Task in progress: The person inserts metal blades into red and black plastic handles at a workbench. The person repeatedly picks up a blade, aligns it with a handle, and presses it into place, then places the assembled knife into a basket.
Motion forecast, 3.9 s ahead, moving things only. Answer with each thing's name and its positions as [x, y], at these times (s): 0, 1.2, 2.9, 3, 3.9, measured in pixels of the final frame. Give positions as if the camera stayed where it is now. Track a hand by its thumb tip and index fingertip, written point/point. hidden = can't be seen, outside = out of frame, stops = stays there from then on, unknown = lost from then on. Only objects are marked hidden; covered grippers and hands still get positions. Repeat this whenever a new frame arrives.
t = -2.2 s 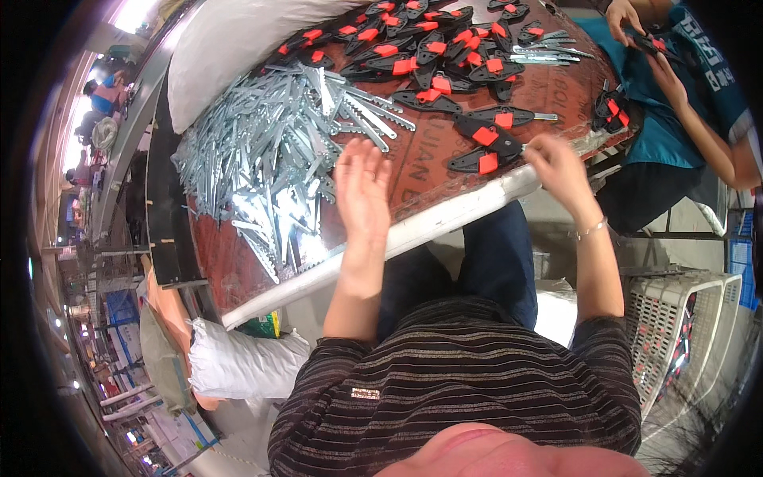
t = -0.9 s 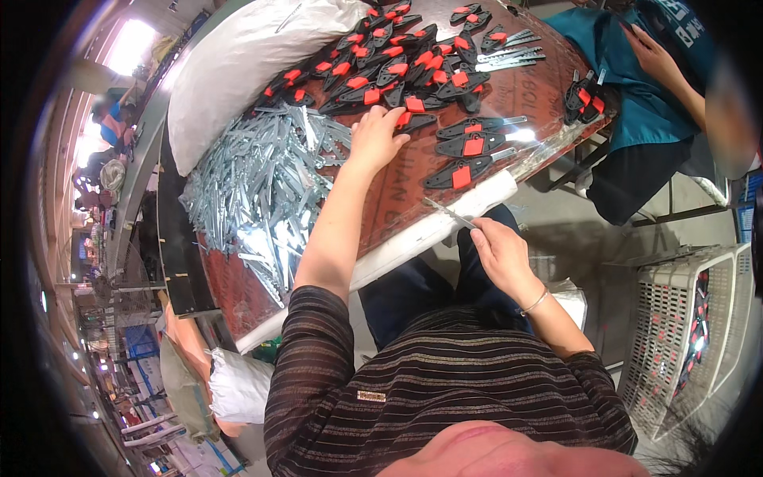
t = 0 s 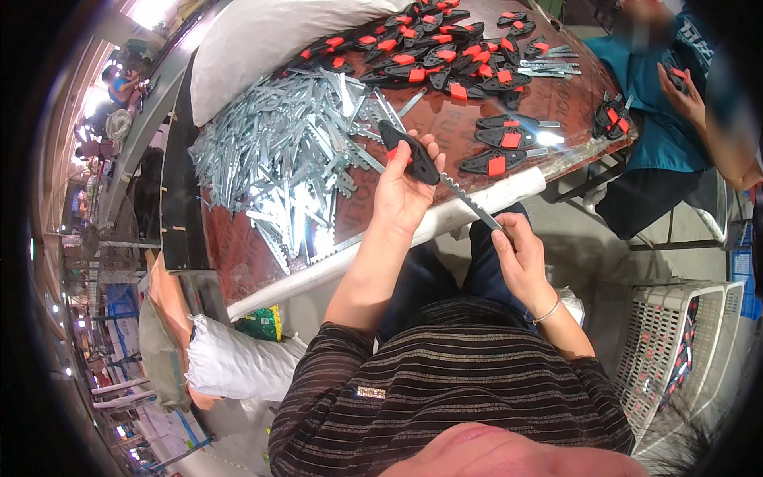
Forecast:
red and black knife with blade: [510, 123] [510, 123] [515, 127] [512, 127] [489, 151]
red and black knife with blade: [509, 140] [509, 140] [504, 143] [502, 142] [487, 156]
red and black knife with blade: [495, 163] [495, 163] [495, 162] [492, 161] [476, 163]
red and black plastic handle: [408, 154] [436, 160] [494, 169] [491, 169] [474, 165]
notched metal blade: [471, 203] [489, 209] hidden hidden hidden
left hand: [401, 143]/[410, 135] [414, 162]/[444, 134] [470, 175]/[470, 155] [474, 181]/[475, 159] [456, 171]/[452, 167]
right hand: [496, 233]/[498, 224] [502, 221]/[500, 225] [506, 150]/[510, 115] [504, 151]/[510, 114] [493, 174]/[488, 146]

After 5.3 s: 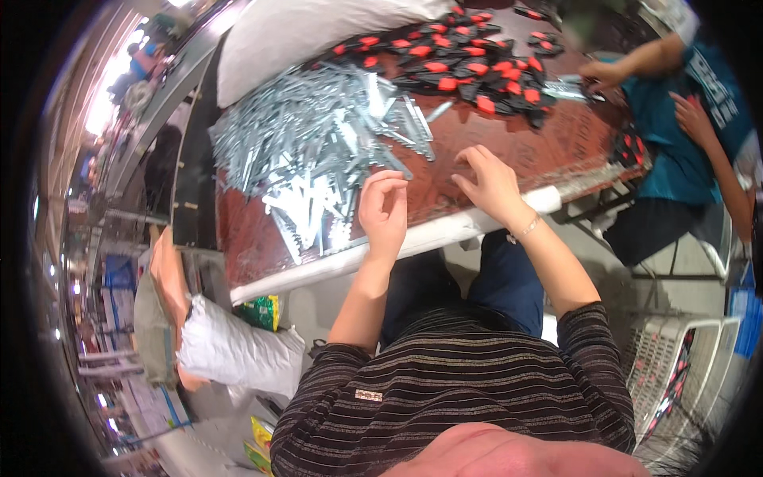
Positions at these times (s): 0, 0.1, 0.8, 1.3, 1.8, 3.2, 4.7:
red and black plastic handle: [436, 86] [436, 86] [436, 86] [438, 100] [423, 138] [439, 143] [518, 147]
notched metal blade: hidden hidden [483, 139] [489, 150] [495, 157] [487, 201] [556, 167]
left hand: [402, 188]/[402, 186] [380, 192]/[377, 189] [423, 144]/[421, 129] [432, 109]/[427, 91] [401, 155]/[400, 125] [411, 143]/[451, 120] [474, 187]/[482, 179]
right hand: [458, 180]/[463, 164] [429, 168]/[435, 150] [506, 175]/[501, 170] [505, 180]/[497, 185] [518, 184]/[510, 192] [506, 222]/[496, 233] [490, 178]/[475, 183]

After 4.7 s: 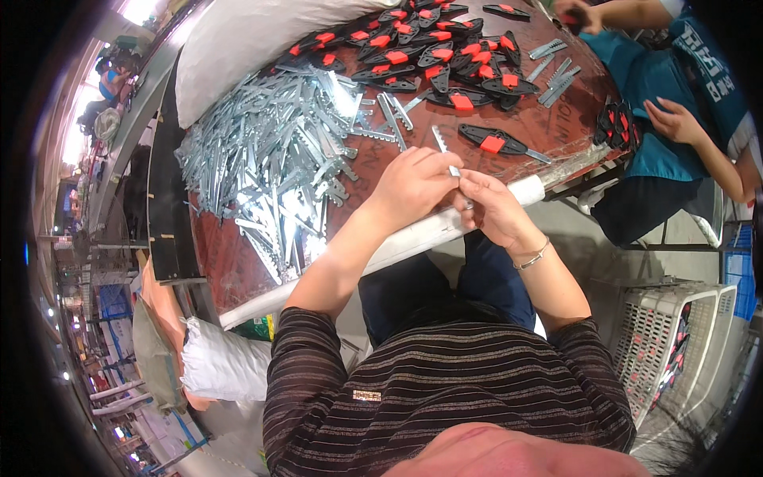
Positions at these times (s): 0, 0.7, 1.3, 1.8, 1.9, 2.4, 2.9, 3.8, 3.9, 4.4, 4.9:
red and black plastic handle: [436, 76] [433, 76] [396, 132] [401, 144] [405, 146] [407, 145] [403, 171] [466, 133] stops
notched metal blade: [449, 162] [483, 143] [476, 164] [470, 194] [473, 196] [461, 202] [466, 222] hidden hidden hidden [501, 166]
notched metal blade: hidden hidden hidden hidden hidden hidden [386, 116] [386, 116] [388, 117] [425, 131] [486, 153]
left hand: [447, 188]/[456, 179] [442, 80]/[409, 63] [381, 142]/[390, 121] [378, 143]/[391, 129] [387, 147]/[401, 132] [399, 160]/[412, 140] [378, 182]/[410, 139] [403, 147]/[388, 131] [408, 142]/[392, 123] [380, 152]/[388, 136] [440, 103]/[432, 92]
right hand: [465, 177]/[448, 183] [485, 175]/[475, 164] [503, 196]/[483, 198] [506, 217]/[488, 226] [514, 213]/[496, 224] [485, 218]/[465, 228] [481, 230]/[462, 246] [470, 163]/[473, 156] [456, 170]/[459, 163] [472, 168]/[478, 145] [485, 180]/[482, 176]

